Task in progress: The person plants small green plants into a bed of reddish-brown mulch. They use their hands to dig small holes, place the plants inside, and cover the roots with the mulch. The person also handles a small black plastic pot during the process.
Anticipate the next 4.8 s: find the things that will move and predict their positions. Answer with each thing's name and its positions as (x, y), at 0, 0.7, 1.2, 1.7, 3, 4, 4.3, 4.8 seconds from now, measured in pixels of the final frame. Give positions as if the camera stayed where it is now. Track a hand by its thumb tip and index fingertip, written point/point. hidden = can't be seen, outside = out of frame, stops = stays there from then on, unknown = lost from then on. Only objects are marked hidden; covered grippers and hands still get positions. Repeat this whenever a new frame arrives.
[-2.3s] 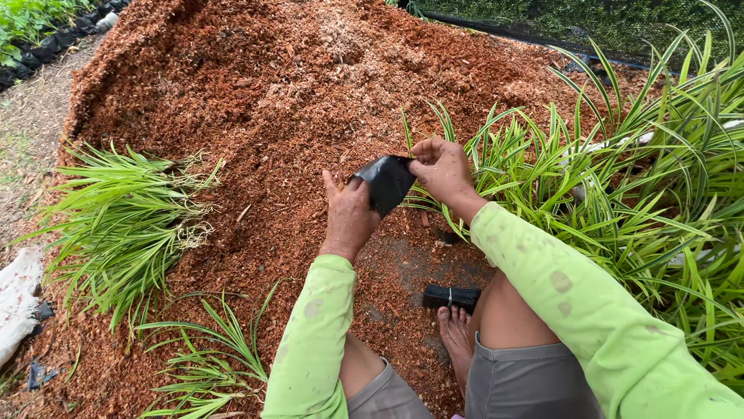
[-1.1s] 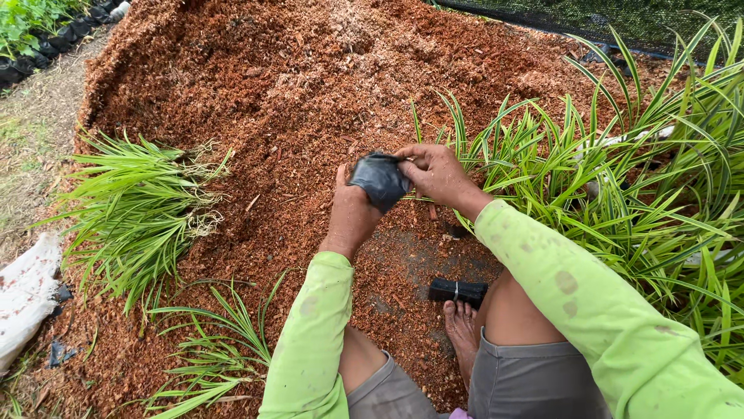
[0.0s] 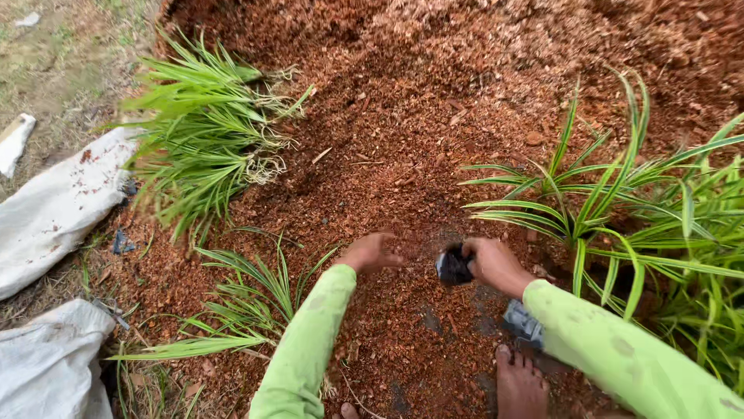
small black plastic nursery bag: (455, 265) (457, 280) (455, 284) (452, 291) (458, 287) (445, 307) (443, 301) (456, 300)
left hand: (408, 262)/(397, 242) (397, 273)/(397, 250) (448, 258)/(443, 253) (446, 263)/(450, 253) (470, 339)/(477, 312) (426, 306)/(430, 300) (447, 318)/(448, 304) (466, 325)/(469, 308)
right hand: (472, 267)/(464, 263) (470, 283)/(459, 274) (459, 302)/(459, 290) (459, 307)/(453, 290) (472, 282)/(481, 288) (466, 301)/(470, 302) (455, 298)/(465, 305) (463, 294)/(470, 303)

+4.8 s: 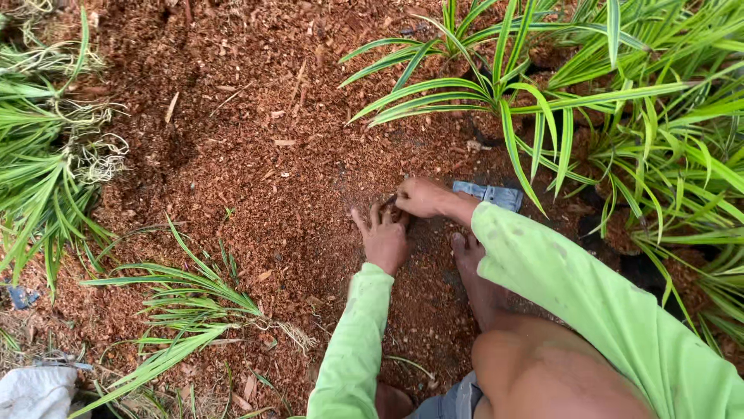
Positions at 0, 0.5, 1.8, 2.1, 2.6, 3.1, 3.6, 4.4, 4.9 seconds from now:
small black plastic nursery bag: (394, 212) (399, 211) (404, 209) (404, 209) (404, 209) (402, 203) (391, 212) (398, 214) (386, 225)
striped green seedling with roots: (215, 285) (215, 285) (190, 262) (321, 169) (393, 135) (436, 112) (434, 114) (412, 127) (372, 184)
left hand: (410, 238)/(408, 217) (413, 233)/(410, 213) (235, 288)/(229, 284) (345, 251)/(327, 242) (382, 217)/(376, 206) (394, 218)/(398, 209) (369, 219)/(367, 202) (396, 234)/(398, 215) (400, 248)/(399, 232)
right hand: (397, 206)/(409, 209) (407, 203)/(420, 209) (368, 212)/(366, 199) (337, 244)/(338, 218) (385, 196)/(392, 195) (438, 169)/(441, 172) (430, 173)/(433, 170) (406, 182)/(414, 188) (387, 225)/(393, 222)

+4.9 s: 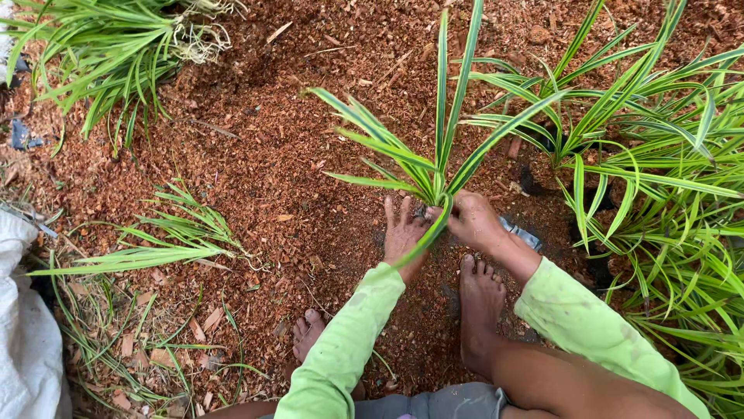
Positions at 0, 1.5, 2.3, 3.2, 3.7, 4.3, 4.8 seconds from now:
small black plastic nursery bag: (423, 216) (435, 211) (426, 226) (431, 218) (432, 216) (447, 217) (426, 208)
striped green seedling with roots: (437, 172) (504, 135) (421, 188) (359, 165) (383, 173) (484, 136) (506, 138)
left hand: (428, 242)/(430, 228) (435, 228)/(437, 215) (430, 231)/(428, 229) (405, 200)/(403, 196) (421, 203)/(414, 199) (458, 195)/(454, 192) (414, 196)/(414, 196)
right hand: (435, 213)/(439, 213) (474, 177)/(475, 184) (424, 223)/(425, 209) (451, 217)/(446, 208) (447, 226)/(450, 221) (454, 187)/(455, 174) (475, 183)/(476, 176)

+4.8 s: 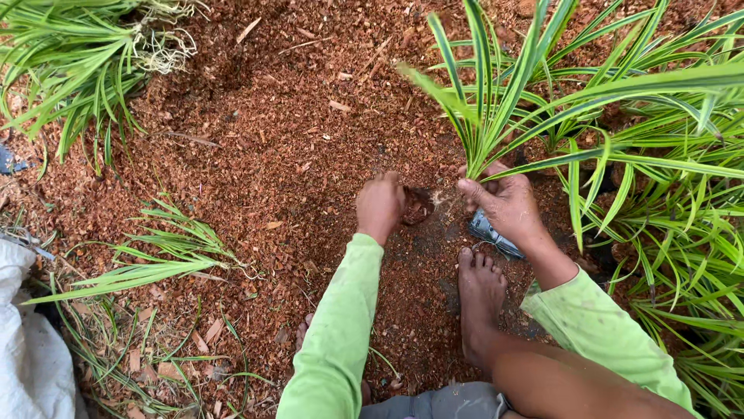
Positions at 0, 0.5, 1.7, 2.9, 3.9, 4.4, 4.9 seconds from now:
small black plastic nursery bag: (415, 206) (420, 203) (414, 212) (418, 212) (424, 221) stops
striped green seedling with roots: (488, 130) (493, 132) (419, 150) (327, 188) (400, 177) (452, 179) (435, 190)
left hand: (401, 194)/(402, 194) (408, 206)/(416, 195) (412, 236)/(418, 217) (378, 218)/(377, 206) (418, 213)/(408, 216) (434, 222)/(437, 210) (408, 217)/(412, 208)
right hand: (459, 182)/(460, 173) (459, 183)/(461, 175) (414, 190)/(420, 185) (434, 206)/(429, 199) (428, 216)/(434, 205) (433, 212)/(437, 209) (428, 215)/(439, 219)

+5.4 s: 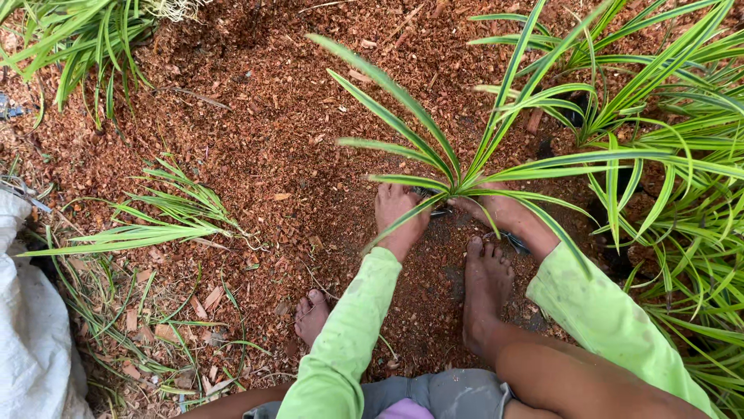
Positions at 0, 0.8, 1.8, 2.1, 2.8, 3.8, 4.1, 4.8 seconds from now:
small black plastic nursery bag: (437, 204) (440, 198) (436, 197) (435, 184) (419, 156) (424, 169) (427, 169) (437, 166)
striped green seedling with roots: (460, 177) (449, 169) (450, 164) (451, 153) (446, 139) (456, 142) (457, 150) (448, 136)
left hand: (421, 202)/(417, 204) (432, 194)/(430, 192) (423, 183)/(419, 180) (430, 157)/(432, 147) (323, 152)/(311, 136) (418, 158)/(413, 152) (360, 157)/(365, 137) (426, 160)/(433, 143)
right hand: (449, 200)/(454, 195) (449, 218)/(453, 213) (445, 183)/(448, 186) (444, 174)/(446, 170) (439, 166)/(442, 159) (448, 167)/(447, 151) (455, 176)/(448, 160) (433, 160)/(440, 156)

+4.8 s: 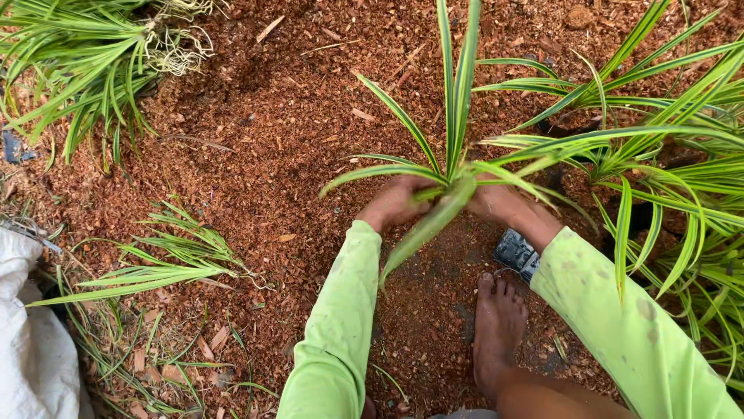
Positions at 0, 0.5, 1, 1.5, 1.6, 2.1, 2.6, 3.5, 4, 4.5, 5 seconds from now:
small black plastic nursery bag: (443, 204) (442, 205) (443, 203) (446, 200) (446, 200) (446, 200) (452, 196) (464, 202) (451, 205) (457, 205) (451, 208)
striped green seedling with roots: (453, 175) (449, 160) (454, 156) (459, 153) (459, 149) (456, 143) (454, 146) (468, 171) (470, 178) (470, 153) (482, 160)
left hand: (431, 200)/(438, 181) (443, 199)/(441, 181) (443, 211)/(436, 182) (431, 220)/(436, 210) (413, 207)/(410, 201) (433, 213)/(419, 192) (437, 200)/(435, 167) (410, 155)/(397, 130) (449, 207)/(450, 193) (444, 200)/(445, 177) (451, 212)/(451, 183)
right hand: (439, 200)/(446, 193) (459, 206)/(462, 183) (444, 198)/(450, 195) (449, 194)/(454, 189) (450, 194)/(454, 189) (453, 189)/(455, 184) (462, 187)/(458, 180) (477, 199)/(467, 178) (460, 197)/(465, 153) (462, 199)/(475, 196) (465, 220)/(468, 214)

